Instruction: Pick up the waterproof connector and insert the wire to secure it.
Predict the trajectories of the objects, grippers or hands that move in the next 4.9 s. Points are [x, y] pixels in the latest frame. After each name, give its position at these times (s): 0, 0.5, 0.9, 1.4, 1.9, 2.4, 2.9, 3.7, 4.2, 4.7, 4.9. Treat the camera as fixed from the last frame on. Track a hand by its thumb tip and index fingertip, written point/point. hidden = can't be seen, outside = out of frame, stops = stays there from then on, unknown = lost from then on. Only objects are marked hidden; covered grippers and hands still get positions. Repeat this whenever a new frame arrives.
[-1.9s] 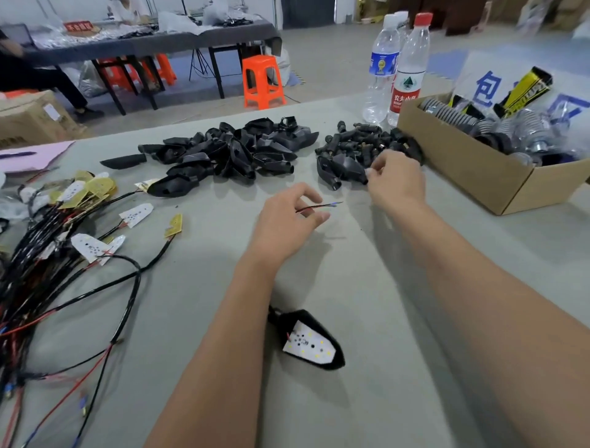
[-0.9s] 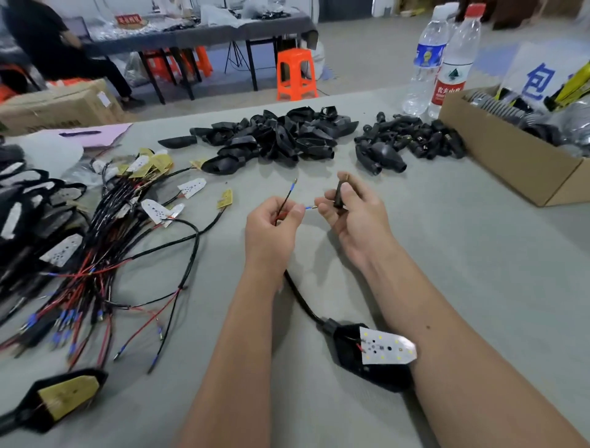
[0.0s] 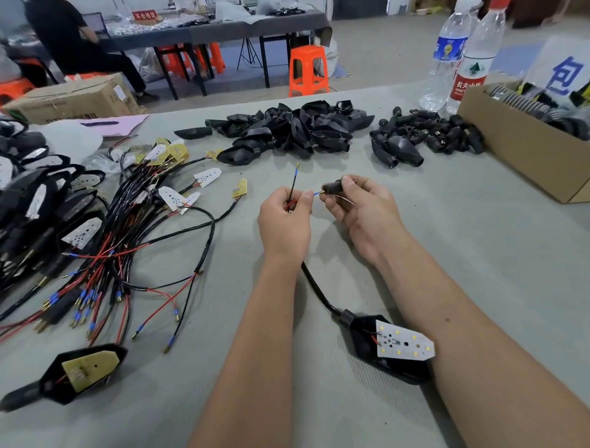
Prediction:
black mirror housing with LED board and cable: [387, 346] [386, 347] [383, 349] [385, 356] [393, 367] [399, 365] [400, 368] [397, 372] [399, 368] [393, 363] [395, 365]
black cylindrical waterproof connector: [333, 188] [332, 187] [334, 186] [321, 196] [333, 187] [340, 185] [332, 188] stops
left hand: [307, 191]/[307, 206] [302, 201]/[311, 191] [312, 210]/[311, 199] [307, 196]/[311, 184] [301, 195]/[305, 195] [310, 204]/[312, 207] [309, 202]/[311, 205] [318, 203]/[324, 199] [314, 206]/[316, 206] [311, 204]/[308, 199] [314, 202]/[309, 201]
right hand: [342, 181]/[340, 180] [341, 182]/[344, 177] [341, 181]/[344, 177] [325, 186]/[323, 178] [340, 180]/[340, 170] [349, 178]/[348, 170] [339, 181]/[339, 171] [340, 179]/[342, 171] [336, 180]/[337, 177] [341, 177]/[335, 178] [339, 179]/[333, 182]

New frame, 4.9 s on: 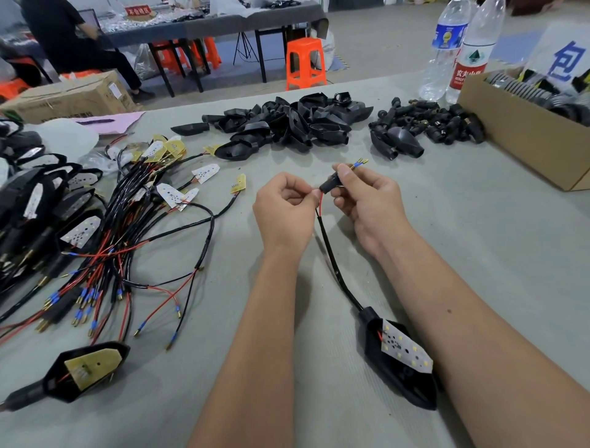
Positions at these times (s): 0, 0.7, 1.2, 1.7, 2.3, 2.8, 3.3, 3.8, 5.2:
black mirror housing with LED board and cable: [398, 357] [383, 341] [387, 354] [293, 308] [285, 294] [283, 272] [289, 261] [297, 232] [300, 192]
black cylindrical waterproof connector: [331, 183] [339, 182] [360, 188] [349, 184] [341, 192] [328, 200] [327, 193] [334, 189] [333, 178]
left hand: [314, 195]/[308, 195] [321, 202]/[322, 196] [356, 210]/[351, 204] [327, 204]/[334, 212] [317, 203]/[325, 207] [316, 207]/[317, 214] [313, 197]/[318, 215] [313, 206]/[307, 204] [316, 201]/[313, 187]
right hand: [339, 171]/[333, 174] [357, 160]/[339, 172] [385, 155]/[366, 164] [372, 155]/[364, 164] [371, 168]/[365, 167] [378, 170]/[373, 167] [354, 167]/[349, 175] [388, 156]/[385, 160] [345, 172]/[336, 171]

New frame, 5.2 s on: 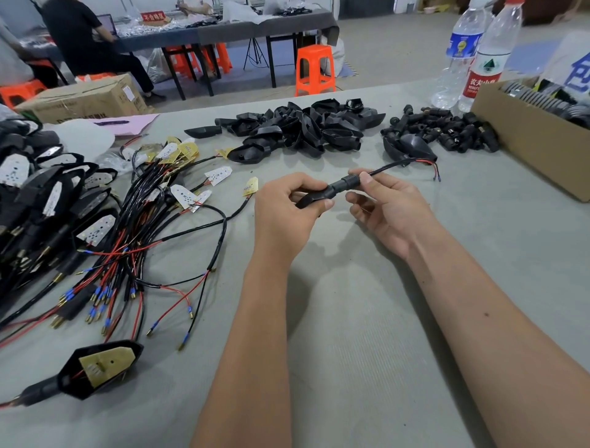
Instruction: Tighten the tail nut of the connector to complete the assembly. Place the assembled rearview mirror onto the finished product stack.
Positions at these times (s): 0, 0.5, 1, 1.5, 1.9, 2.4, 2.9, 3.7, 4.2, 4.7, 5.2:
black mirror housing with LED board and cable: [313, 197] [317, 204] [322, 203] [318, 198] [317, 203] [314, 198] [294, 199] [58, 143] [56, 189] stops
black cylindrical waterproof connector: [347, 184] [337, 192] [355, 184] [351, 184] [347, 188] [345, 187] [326, 197] hidden hidden hidden hidden
white LED board with red and black wires: [184, 196] [184, 196] [184, 196] [184, 196] [184, 196] [184, 196] [184, 196] hidden hidden [213, 144] [389, 153]
left hand: [329, 206]/[327, 192] [330, 208]/[328, 195] [317, 205]/[315, 201] [317, 194]/[303, 200] [321, 202]/[298, 208] [310, 192]/[296, 202] [274, 192]/[277, 195] outside/[7, 247] [76, 223]/[81, 214] [228, 196]/[234, 217] [360, 175]/[370, 197]
right hand: [359, 177]/[350, 176] [345, 182]/[338, 191] [364, 171]/[361, 178] [359, 172]/[355, 180] [354, 177]/[352, 187] [361, 174]/[352, 182] [337, 177]/[345, 190] [23, 162]/[58, 164] [80, 168]/[90, 177] [254, 181]/[249, 196] [387, 164]/[376, 179]

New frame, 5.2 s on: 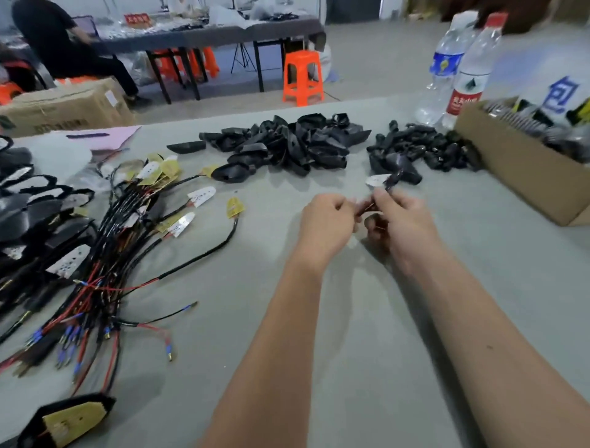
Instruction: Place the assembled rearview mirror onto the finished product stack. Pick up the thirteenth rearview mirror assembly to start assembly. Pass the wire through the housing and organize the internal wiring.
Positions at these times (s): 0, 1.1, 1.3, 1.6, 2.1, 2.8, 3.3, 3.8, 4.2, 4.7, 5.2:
white LED board with red and black wires: [378, 180] [338, 188] [369, 184] [391, 183] [373, 204] [383, 207] [408, 226] [411, 223] [431, 223] [382, 223] [337, 210]
black plastic mirror housing shell: [379, 164] [279, 222] [273, 238] [293, 234] [290, 223] [316, 220] [322, 205] [365, 204] [360, 208] [317, 213] [294, 229]
left hand: [350, 200]/[359, 222] [289, 204]/[275, 210] [287, 236]/[271, 218] [295, 237]/[277, 217] [318, 251]/[302, 236] [293, 228]/[290, 236] [295, 234]/[292, 230] [275, 242]/[275, 239] [251, 238]/[257, 233] [292, 227]/[294, 233] [266, 238]/[265, 241]
right hand: [376, 189]/[365, 205] [371, 197]/[374, 195] [358, 198]/[349, 202] [347, 197]/[342, 208] [315, 229]/[319, 228] [324, 209]/[312, 231] [328, 199]/[326, 201] [365, 191]/[355, 197] [354, 199]/[342, 213] [324, 209]/[333, 203] [340, 212]/[333, 201]

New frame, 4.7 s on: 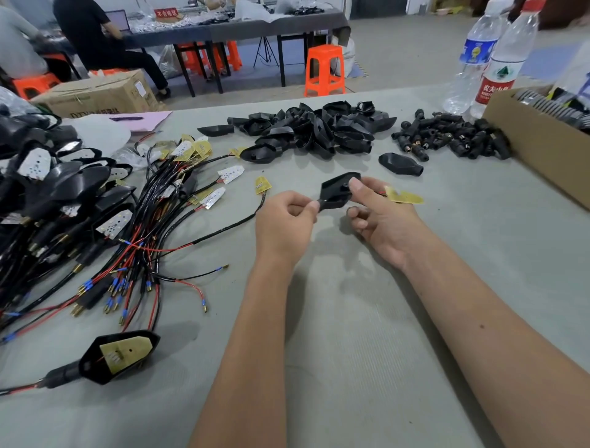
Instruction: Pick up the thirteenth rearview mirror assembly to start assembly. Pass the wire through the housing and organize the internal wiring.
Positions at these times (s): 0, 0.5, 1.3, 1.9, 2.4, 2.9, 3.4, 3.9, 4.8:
white LED board with red and black wires: [404, 196] [360, 183] [345, 208] [345, 211] [341, 214] [344, 211] [343, 213] [345, 215] [359, 204]
black plastic mirror housing shell: [338, 190] [315, 206] [327, 212] [338, 212] [332, 214] [336, 214] [336, 216] [336, 215] [354, 205]
left hand: [314, 202]/[317, 207] [289, 212]/[288, 216] [308, 229]/[308, 217] [321, 226]/[321, 215] [301, 229]/[307, 218] [304, 222]/[309, 217] [310, 224]/[308, 216] [319, 229]/[317, 219] [311, 186]/[315, 198]
right hand: [347, 184]/[355, 181] [362, 188]/[355, 178] [343, 202]/[346, 205] [353, 203]/[354, 206] [352, 208]/[350, 209] [355, 204]/[355, 204] [353, 206]/[353, 207] [355, 206]/[352, 206] [362, 202]/[368, 200]

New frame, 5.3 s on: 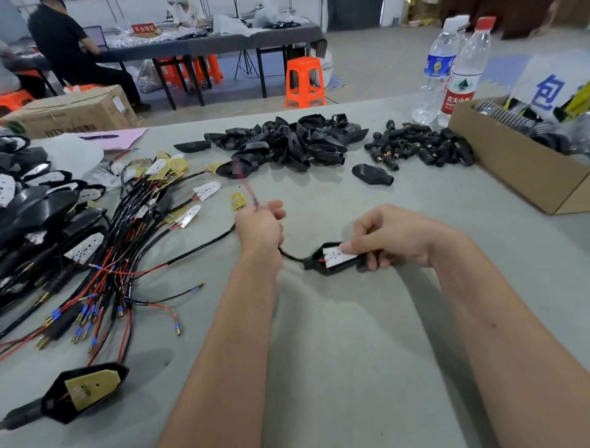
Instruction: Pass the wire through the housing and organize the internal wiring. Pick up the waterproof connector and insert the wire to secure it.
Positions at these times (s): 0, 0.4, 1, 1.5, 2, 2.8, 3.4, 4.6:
white LED board with red and black wires: [338, 256] [328, 279] [326, 307] [339, 384] [338, 385] [349, 389] [363, 372] [359, 369]
black plastic mirror housing shell: [332, 259] [333, 278] [336, 294] [345, 361] [346, 363] [358, 371] [374, 359] [374, 353]
black cylindrical waterproof connector: hidden hidden [414, 167] [356, 197] [346, 196] [331, 202] [356, 190] [354, 193]
left hand: [260, 209]/[279, 208] [327, 199]/[338, 211] [365, 197]/[366, 199] [314, 209]/[320, 218] [317, 205]/[322, 216] [302, 194]/[308, 201] [331, 217]/[327, 215] [328, 210]/[333, 209]
right hand: [340, 252]/[362, 253] [383, 185]/[394, 199] [404, 174]/[415, 171] [364, 184]/[357, 193] [354, 189]/[346, 193] [339, 191]/[331, 189] [368, 180]/[360, 177] [364, 187]/[360, 181]

